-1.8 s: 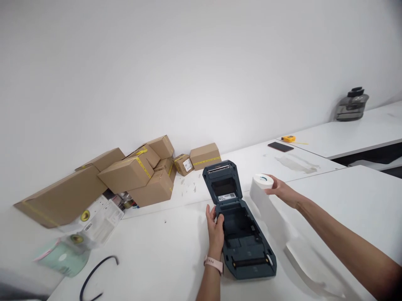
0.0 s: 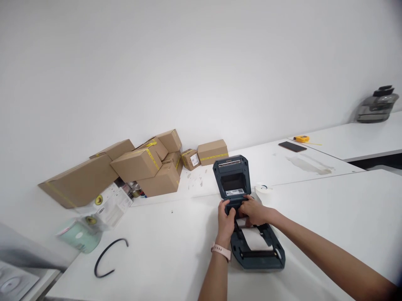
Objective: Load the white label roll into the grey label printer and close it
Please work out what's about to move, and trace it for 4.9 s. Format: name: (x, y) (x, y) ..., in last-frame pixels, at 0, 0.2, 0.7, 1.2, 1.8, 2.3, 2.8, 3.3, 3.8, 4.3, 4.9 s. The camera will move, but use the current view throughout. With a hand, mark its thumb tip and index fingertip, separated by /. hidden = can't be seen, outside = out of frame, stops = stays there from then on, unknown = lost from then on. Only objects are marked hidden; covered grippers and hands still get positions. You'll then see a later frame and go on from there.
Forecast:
left hand: (233, 209)/(229, 201) (233, 209)/(234, 204) (235, 209)/(235, 205) (229, 214)/(232, 207) (253, 246)/(256, 249) (255, 260)/(267, 267) (255, 271)/(267, 276) (258, 278)/(268, 281) (263, 279)/(251, 259) (255, 268)/(250, 247) (254, 267)/(249, 248)
right hand: (249, 226)/(244, 222) (248, 225)/(245, 222) (250, 218)/(246, 220) (250, 219)/(244, 218) (247, 227)/(241, 222) (246, 227)/(242, 224) (242, 149)/(237, 146) (263, 214)/(254, 211) (272, 251)/(260, 241) (280, 255)/(261, 242) (278, 253)/(262, 242)

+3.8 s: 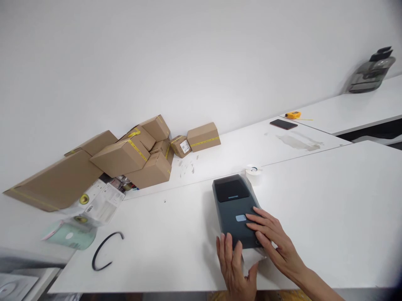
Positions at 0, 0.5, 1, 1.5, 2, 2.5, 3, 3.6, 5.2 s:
grey label printer: (239, 213) (239, 210) (239, 210) (240, 214) (239, 218) (238, 218) (239, 215) (236, 207) (238, 205)
small white label roll: (236, 209) (236, 209) (236, 209) (236, 209) (236, 209) (236, 209) (236, 209) (236, 209) (274, 192)
left hand: (250, 260)/(239, 243) (243, 251)/(239, 232) (242, 250)/(237, 233) (242, 261)/(253, 263) (240, 292)/(242, 282) (221, 256)/(215, 238) (208, 215)/(206, 201) (223, 197)/(215, 188) (218, 196)/(209, 185)
right hand: (259, 234)/(248, 226) (266, 237)/(248, 227) (265, 236)/(249, 227) (271, 235)/(253, 226) (252, 235)/(241, 223) (249, 231)/(239, 221) unknown

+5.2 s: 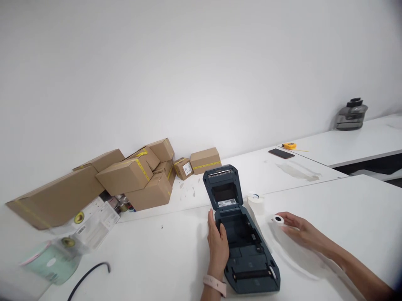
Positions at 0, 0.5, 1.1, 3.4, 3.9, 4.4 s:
large white label roll: (256, 203) (256, 203) (258, 198) (238, 233) (237, 234) hidden
left hand: (220, 223)/(211, 210) (220, 223)/(212, 210) (219, 223)/(211, 211) outside outside outside
right hand: (279, 225)/(273, 219) (274, 206)/(269, 196) (266, 212)/(251, 201) (235, 246)/(227, 229) (229, 162)/(221, 163) (258, 236)/(247, 230)

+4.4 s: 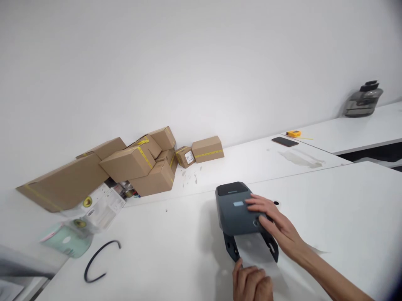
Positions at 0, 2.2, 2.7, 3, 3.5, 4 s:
left hand: (263, 281)/(272, 281) (236, 270)/(231, 261) (255, 267)/(261, 275) unknown
right hand: (260, 216)/(250, 210) (272, 242)/(260, 225) (272, 244)/(259, 230) (255, 240)/(245, 227) (252, 244)/(246, 229) (273, 245)/(269, 220)

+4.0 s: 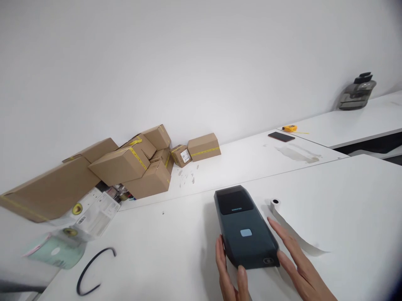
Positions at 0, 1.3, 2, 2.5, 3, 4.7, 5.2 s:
grey label printer: (244, 227) (242, 218) (243, 216) (239, 218) (242, 217) stops
large white label roll: hidden (238, 215) (237, 214) (244, 213) (261, 178) (253, 184) (253, 184)
small white label roll: (275, 205) (275, 205) (275, 205) hidden hidden (239, 223) (239, 224)
left hand: (235, 263)/(217, 241) (220, 207)/(217, 200) (219, 207)/(211, 199) (219, 206)/(211, 201) (219, 205)/(212, 200) (222, 208)/(215, 201) (225, 208)/(217, 200)
right hand: (276, 251)/(271, 223) (232, 156)/(231, 146) (239, 227)/(228, 210) (258, 224)/(235, 205) (262, 180)/(256, 168) (239, 224)/(239, 224) unknown

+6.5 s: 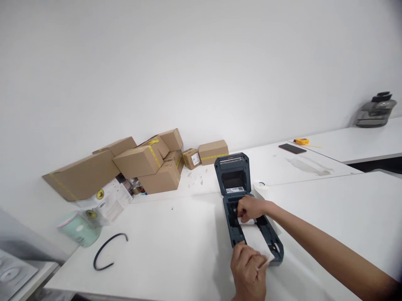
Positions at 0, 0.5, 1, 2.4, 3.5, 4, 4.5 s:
left hand: (261, 257)/(269, 263) (261, 268)/(270, 270) (260, 275)/(268, 276) (249, 256)/(248, 242) unknown
right hand: (244, 222)/(241, 222) (240, 155)/(236, 151) (257, 192)/(249, 189) (277, 249)/(261, 238) (262, 236)/(252, 227) (264, 235)/(255, 224) (264, 203)/(254, 188)

